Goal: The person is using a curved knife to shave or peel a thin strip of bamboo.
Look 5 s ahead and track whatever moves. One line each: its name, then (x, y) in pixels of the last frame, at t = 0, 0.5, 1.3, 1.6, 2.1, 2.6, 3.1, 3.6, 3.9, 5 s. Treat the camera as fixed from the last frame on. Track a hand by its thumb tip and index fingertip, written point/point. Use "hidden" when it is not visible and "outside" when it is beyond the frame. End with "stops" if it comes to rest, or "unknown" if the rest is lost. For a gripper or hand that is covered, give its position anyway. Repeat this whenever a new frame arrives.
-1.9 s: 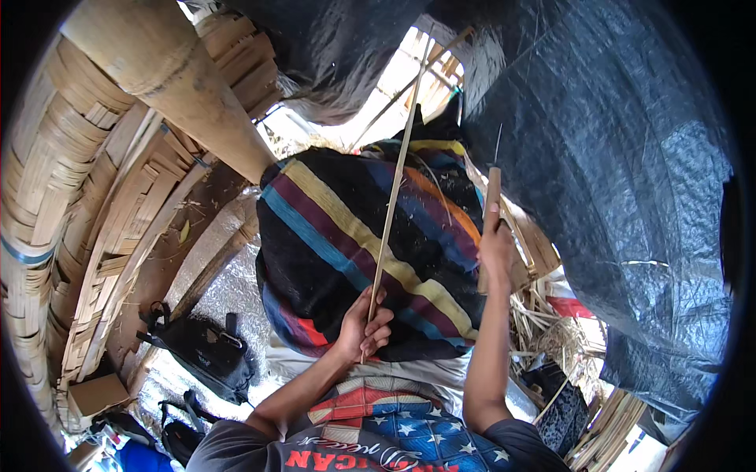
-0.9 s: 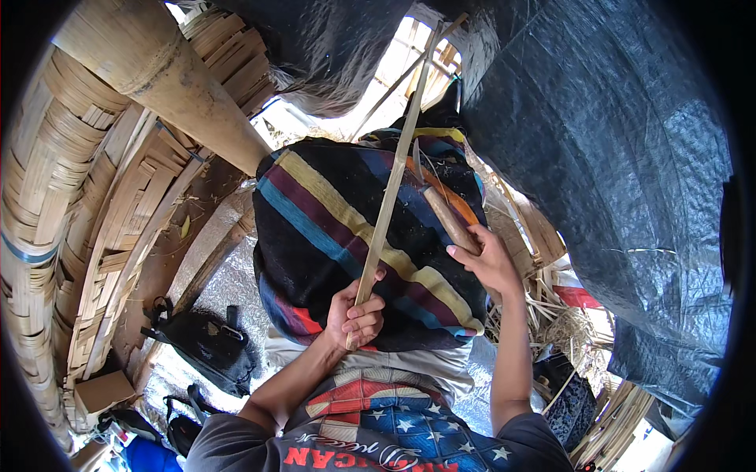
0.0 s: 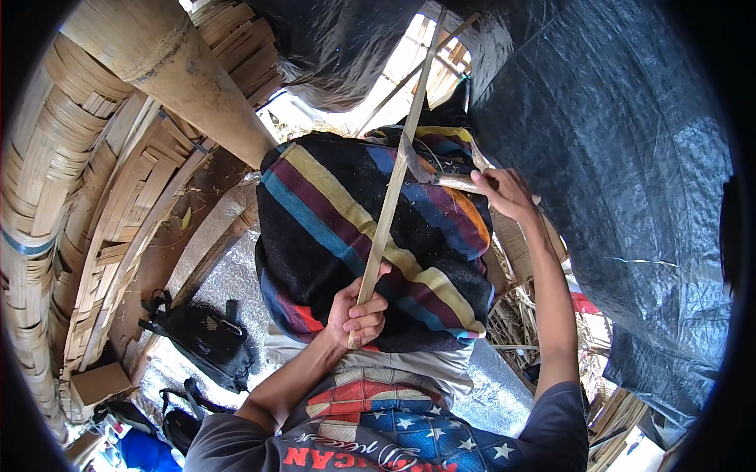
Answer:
curved knife with wooden handle: (455, 182) (450, 175) (455, 175) (458, 177) (457, 194) (475, 195) (454, 203) (461, 198) (475, 189) (437, 249)
left hand: (370, 280)/(392, 263) (369, 280)/(392, 270) (374, 281)/(388, 276) (374, 282)/(386, 277) (375, 282)/(387, 278) stops
right hand: (475, 176)/(488, 186) (464, 167)/(477, 173) (466, 170)/(483, 176) (469, 174)/(488, 183) (476, 185)/(494, 196) (489, 193)/(499, 198) (472, 193)/(484, 201) (475, 199)/(493, 201) (489, 190)/(503, 201) (450, 299)/(465, 280)

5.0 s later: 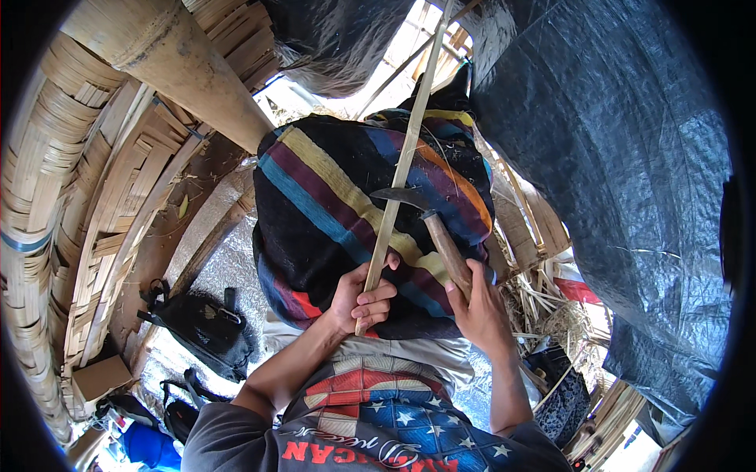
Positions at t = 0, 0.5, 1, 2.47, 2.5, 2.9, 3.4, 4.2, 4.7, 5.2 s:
long thin bamboo strip: (404, 163) (403, 164) (398, 167) (410, 170) (410, 169) (406, 175) (400, 174) (416, 174) (410, 173) (398, 166)
curved knife with wooden handle: (438, 232) (423, 244) (417, 254) (438, 193) (438, 193) (424, 243) (433, 207) (474, 164) (436, 206) (424, 183)
left hand: (379, 266)/(392, 264) (380, 270)/(385, 270) (376, 266)/(381, 265) (382, 269)/(390, 270) (382, 269)/(390, 270) (383, 269)/(387, 276) (382, 261)/(386, 274) (387, 273)/(389, 283) (385, 267)/(388, 280) (381, 265)/(383, 276)
right hand: (452, 285)/(467, 264) (438, 281)/(455, 273) (431, 287)/(448, 283) (441, 230)/(457, 231) (442, 226)/(458, 228) (438, 278)/(455, 277) (440, 238)/(458, 239) (474, 181)/(487, 184) (446, 234)/(461, 238) (437, 208)/(453, 213)

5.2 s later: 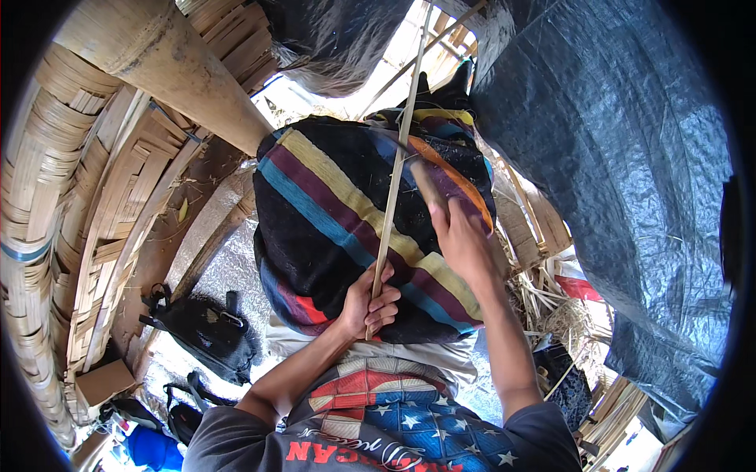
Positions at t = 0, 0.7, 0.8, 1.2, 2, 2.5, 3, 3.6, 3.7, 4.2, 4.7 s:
long thin bamboo strip: (398, 166) (398, 168) (412, 170) (408, 170) (409, 178) (402, 178) (399, 175) (409, 181) (411, 180) (399, 182) (401, 182)
curved knife with wooden handle: (424, 183) (423, 194) (443, 178) (431, 192) (432, 240) (429, 235) (429, 229) (444, 216) (442, 229) (431, 279) (434, 250)
left hand: (382, 266)/(384, 277) (380, 265)/(385, 283) (383, 264)/(388, 284) (378, 263)/(386, 283) (383, 260)/(393, 280) (389, 262)/(397, 275) (403, 269)/(400, 271) (411, 276)/(405, 269) stops
right hand: (438, 208)/(454, 213) (441, 219)/(458, 217) (448, 208)/(464, 205) (442, 219)/(462, 217) (447, 274)/(459, 275) (442, 268)/(456, 266) (442, 260)/(456, 255) (450, 250)/(464, 249) (452, 264)/(466, 260) (441, 314)/(457, 301) (441, 288)/(459, 282)

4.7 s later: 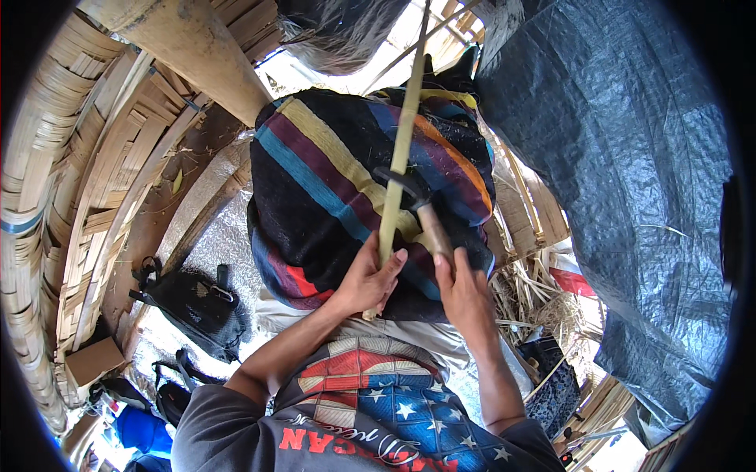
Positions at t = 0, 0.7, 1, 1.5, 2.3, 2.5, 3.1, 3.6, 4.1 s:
long thin bamboo strip: (400, 153) (387, 157) (398, 156) (404, 155) (403, 151) (424, 156) (401, 156) stops
curved knife with wooden handle: (431, 225) (427, 245) (427, 243) (448, 224) (432, 244) (448, 202) (433, 261) stops
left hand: (405, 250)/(399, 238) (399, 246)/(392, 237) (403, 250)/(395, 243) (405, 255)/(400, 238) (407, 256)/(403, 241) (412, 259)/(406, 246) (406, 255)/(404, 239) (405, 267)/(401, 240) (404, 264)/(398, 240)
right hand: (438, 264)/(456, 259) (436, 280)/(455, 268) (441, 274)/(456, 272) (462, 257)/(475, 252) (455, 261)/(467, 255) (466, 235)/(477, 226) (451, 287)/(463, 282) (451, 277)/(463, 264) (453, 282)/(466, 274)

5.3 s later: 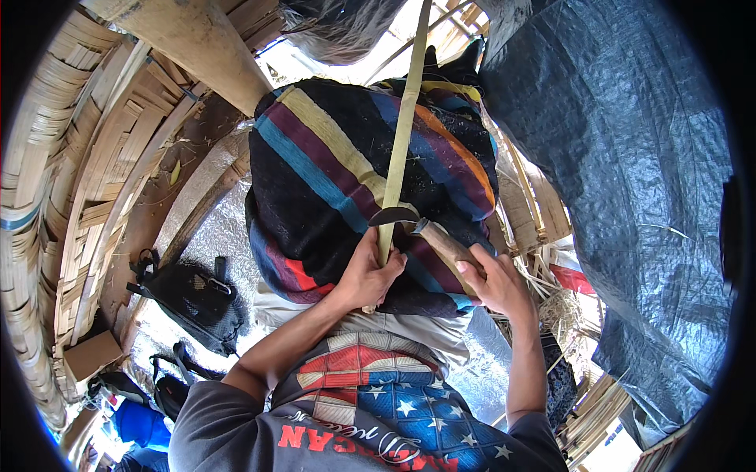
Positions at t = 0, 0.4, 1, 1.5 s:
curved knife with wooden handle: (439, 241) (432, 235) (451, 192) (438, 204)
right hand: (461, 262)/(473, 258) (454, 255)/(465, 246) (465, 223)/(475, 212) (462, 224)/(471, 222)

